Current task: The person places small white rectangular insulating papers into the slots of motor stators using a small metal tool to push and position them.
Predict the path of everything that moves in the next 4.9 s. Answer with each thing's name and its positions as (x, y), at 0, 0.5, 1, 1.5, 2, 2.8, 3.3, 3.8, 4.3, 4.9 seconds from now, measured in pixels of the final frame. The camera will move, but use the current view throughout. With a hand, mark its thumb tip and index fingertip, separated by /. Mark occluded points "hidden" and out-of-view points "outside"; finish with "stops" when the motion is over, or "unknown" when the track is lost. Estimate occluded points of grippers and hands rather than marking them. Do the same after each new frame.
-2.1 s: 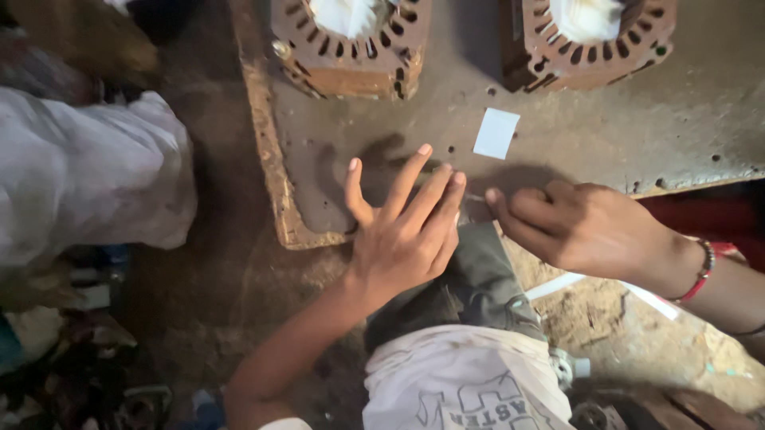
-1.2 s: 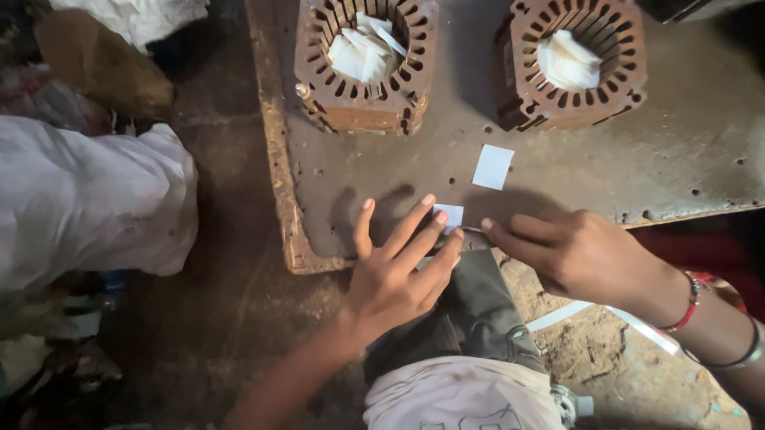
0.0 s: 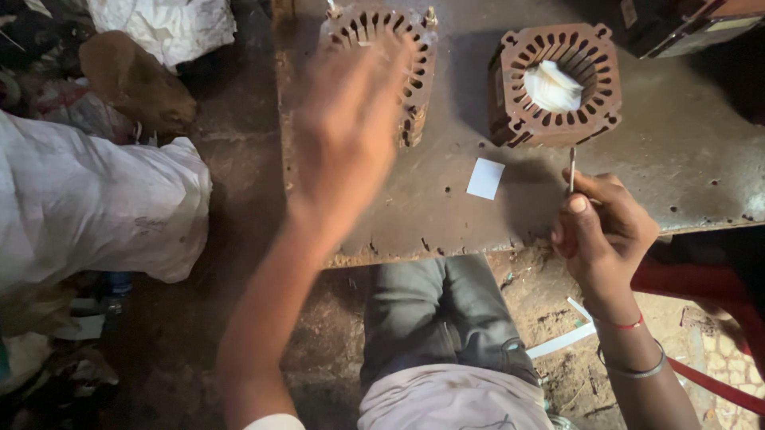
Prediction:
thin metal tool: (571, 170) (512, 219) (478, 227) (481, 225) (506, 299) (467, 224) (468, 218) (474, 241) (567, 203) (604, 195)
white insulating paper: (485, 178) (455, 216) (455, 214) (453, 204) (452, 227) (446, 229) (444, 217) hidden hidden hidden
left hand: (396, 95)/(419, 64) (439, 239)/(452, 226) (450, 251)/(463, 229) (466, 242)/(470, 202) (449, 245)/(455, 224) (447, 256)/(455, 230) (439, 257)/(450, 215) (436, 261)/(449, 237) (344, 63)/(386, 32) (561, 67)/(562, 63)
right hand: (577, 197)/(571, 179) (540, 239)/(528, 212) (542, 265)/(496, 223) (537, 253)/(491, 218) (547, 304)/(512, 292) (524, 257)/(479, 218) (520, 251)/(480, 216) (534, 251)/(493, 227) (576, 221)/(569, 200) (605, 217)/(597, 196)

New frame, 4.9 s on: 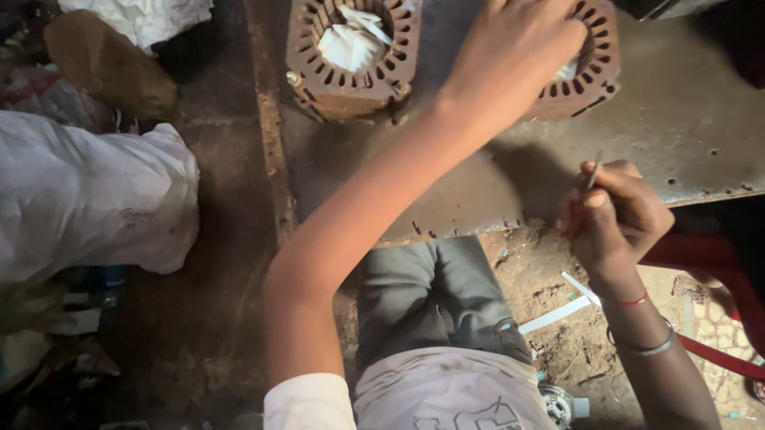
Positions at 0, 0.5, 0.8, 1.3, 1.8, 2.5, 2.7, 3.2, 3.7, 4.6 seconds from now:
thin metal tool: (594, 173) (587, 178) (590, 175) (588, 174) (586, 180) (468, 209) (468, 214) (468, 228) (484, 218) (457, 214)
stack of white papers: hidden (457, 139) (463, 130) (473, 125) (463, 134) stops
white insulating paper: hidden hidden hidden hidden (480, 185) (447, 206) (445, 205) (440, 203) (436, 200) (434, 206)
left hand: (549, 45)/(549, 40) (452, 161)/(456, 142) (454, 166)/(463, 141) (465, 165)/(479, 135) (473, 225)/(476, 187) (451, 242)/(457, 214) (447, 246)/(452, 218) (448, 236)/(453, 205) (426, 228)/(438, 214) (426, 239)/(434, 218)
right hand: (596, 195)/(587, 175) (591, 201)/(585, 177) (594, 200)/(583, 180) (590, 201)/(577, 182) (586, 206)/(577, 186) (527, 241)/(480, 204) (529, 247)/(482, 206) (533, 248)/(481, 221) (543, 254)/(503, 222) (515, 239)/(472, 207)

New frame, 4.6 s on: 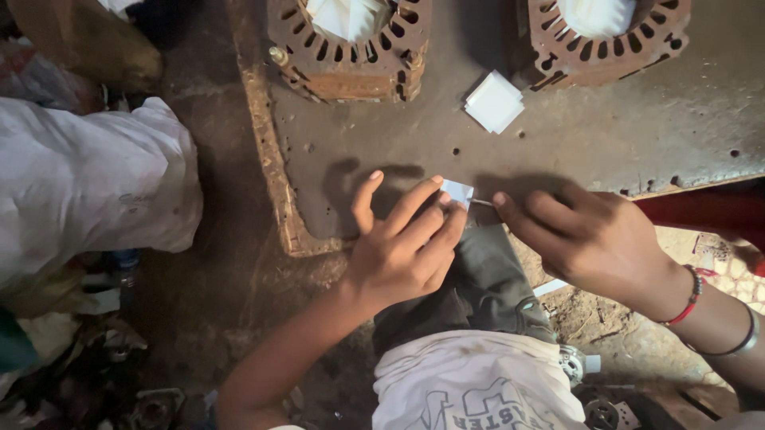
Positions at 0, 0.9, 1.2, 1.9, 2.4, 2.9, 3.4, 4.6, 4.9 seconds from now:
thin metal tool: (482, 202) (577, 158) (597, 155) (600, 159) (494, 192) (493, 185) hidden (481, 208) (480, 183)
white insulating paper: (455, 195) (392, 113) hidden hidden hidden hidden hidden hidden hidden
white insulating paper: hidden hidden hidden (498, 159) (465, 201) (463, 194) (463, 196) (456, 189) (456, 184)
left hand: (447, 233)/(456, 209) (398, 143)/(413, 124) unknown
right hand: (550, 230)/(501, 195) (596, 178)/(586, 156) (607, 179)/(599, 155) (612, 186)/(603, 164) (551, 224)/(512, 194) (552, 225)/(510, 185) (551, 273)/(503, 255) (550, 227)/(500, 198) (542, 214)/(499, 181)

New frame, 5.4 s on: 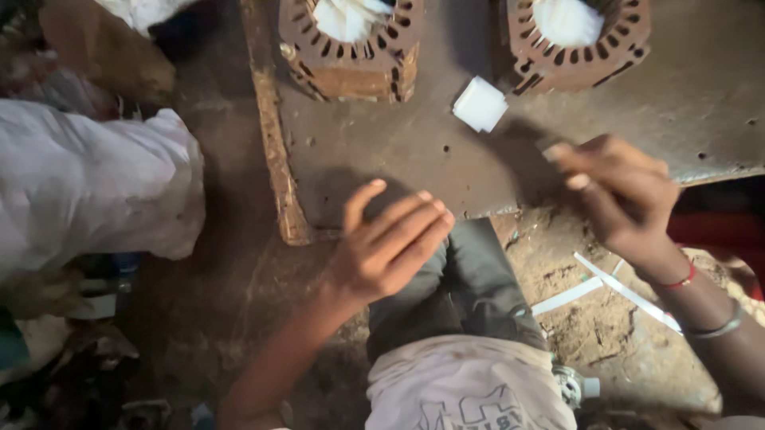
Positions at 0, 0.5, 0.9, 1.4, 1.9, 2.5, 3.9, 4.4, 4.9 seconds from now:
thin metal tool: (550, 153) (587, 146) (588, 151) (588, 147) (488, 181) (485, 202) (471, 195) (583, 160) (586, 156)
white insulating paper: hidden hidden hidden hidden (462, 183) (453, 170) (442, 180) (437, 175) hidden
white insulating paper: hidden hidden hidden (526, 124) (508, 120) stops
right hand: (568, 183)/(546, 161) (597, 169)/(590, 144) (597, 173)/(590, 147) (597, 171)/(592, 150) (549, 215)/(508, 179) (546, 216)/(500, 196) (530, 209)/(487, 189) (586, 182)/(574, 161) (597, 178)/(585, 160)

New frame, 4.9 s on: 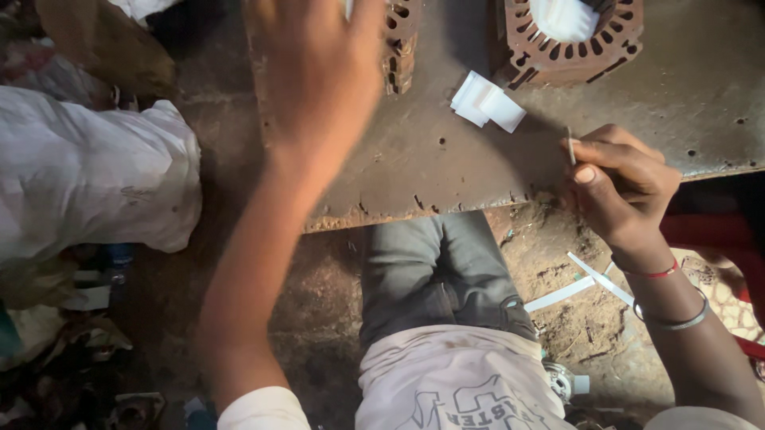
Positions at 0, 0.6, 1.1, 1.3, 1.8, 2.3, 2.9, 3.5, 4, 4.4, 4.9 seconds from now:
thin metal tool: (570, 147) (510, 189) (474, 175) (472, 191) (467, 181) (461, 172) (461, 177) (580, 114) (575, 115) (586, 116) (477, 179)
white insulating paper: (502, 110) (502, 110) (502, 110) (502, 110) (502, 110) (502, 110) (502, 110) (502, 110) (502, 110) (491, 135) (448, 165)
white insulating paper: hidden (449, 180) (450, 175) (438, 166) (432, 172) (438, 185) (434, 174) hidden hidden hidden hidden
left hand: (385, 45)/(402, 14) (456, 221)/(456, 182) (445, 213)/(453, 182) (452, 217)/(453, 173) (433, 206)/(437, 186) (431, 214)/(448, 190) (437, 203)/(444, 176) (390, 159)/(405, 146) unknown
right hand: (580, 168)/(569, 151) (548, 211)/(529, 185) (534, 215)/(491, 178) (528, 209)/(487, 185) (540, 261)/(492, 237) (525, 210)/(479, 173) (509, 206)/(473, 180) (575, 149)/(568, 121) (586, 142)/(579, 122) (587, 148)/(581, 130) (538, 212)/(491, 174)

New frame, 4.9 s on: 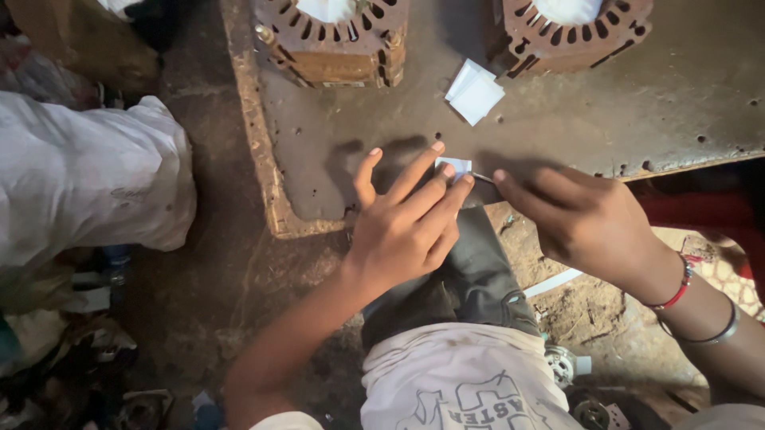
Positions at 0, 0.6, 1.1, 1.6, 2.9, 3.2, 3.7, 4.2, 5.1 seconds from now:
thin metal tool: (483, 178) (482, 197) (489, 174) (467, 176) (580, 126) (580, 131) (582, 131) (473, 176) (493, 210)
white insulating paper: hidden hidden hidden hidden hidden hidden (475, 142) (447, 164) (449, 171)
left hand: (450, 210)/(466, 180) (466, 194)/(462, 172) (430, 201)/(450, 177) (431, 218)/(446, 185) unknown
right hand: (548, 211)/(499, 173) (543, 220)/(494, 197) (553, 210)/(510, 176) (527, 206)/(484, 172) (590, 153)/(580, 130) (589, 155)/(580, 133) (590, 152)/(579, 133) (544, 203)/(490, 168) (553, 229)/(509, 209)

